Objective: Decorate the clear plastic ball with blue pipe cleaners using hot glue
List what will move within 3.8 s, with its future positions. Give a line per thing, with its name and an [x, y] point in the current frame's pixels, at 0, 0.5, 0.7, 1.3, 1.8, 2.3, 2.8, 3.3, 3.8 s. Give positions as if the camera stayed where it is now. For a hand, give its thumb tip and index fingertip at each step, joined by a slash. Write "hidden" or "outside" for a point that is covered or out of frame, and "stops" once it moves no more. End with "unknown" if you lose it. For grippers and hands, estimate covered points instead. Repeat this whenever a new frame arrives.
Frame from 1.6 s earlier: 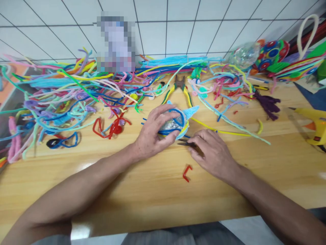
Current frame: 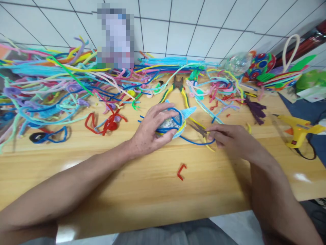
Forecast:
small dark metal snips: [200, 129] [199, 133] [195, 135] [195, 135] [195, 135] [195, 135] [195, 136] [197, 137] [200, 137]
long yellow pipe cleaner: [196, 123] [196, 123] [206, 127] [208, 116] [225, 120] stops
right hand: [211, 132]/[205, 134] [211, 138]/[205, 137] [210, 133]/[207, 135] [215, 117]/[212, 116] [185, 144]/[179, 140] [186, 140]/[179, 138] [202, 134]/[200, 133] [198, 140]/[198, 140] [197, 141]/[203, 147]

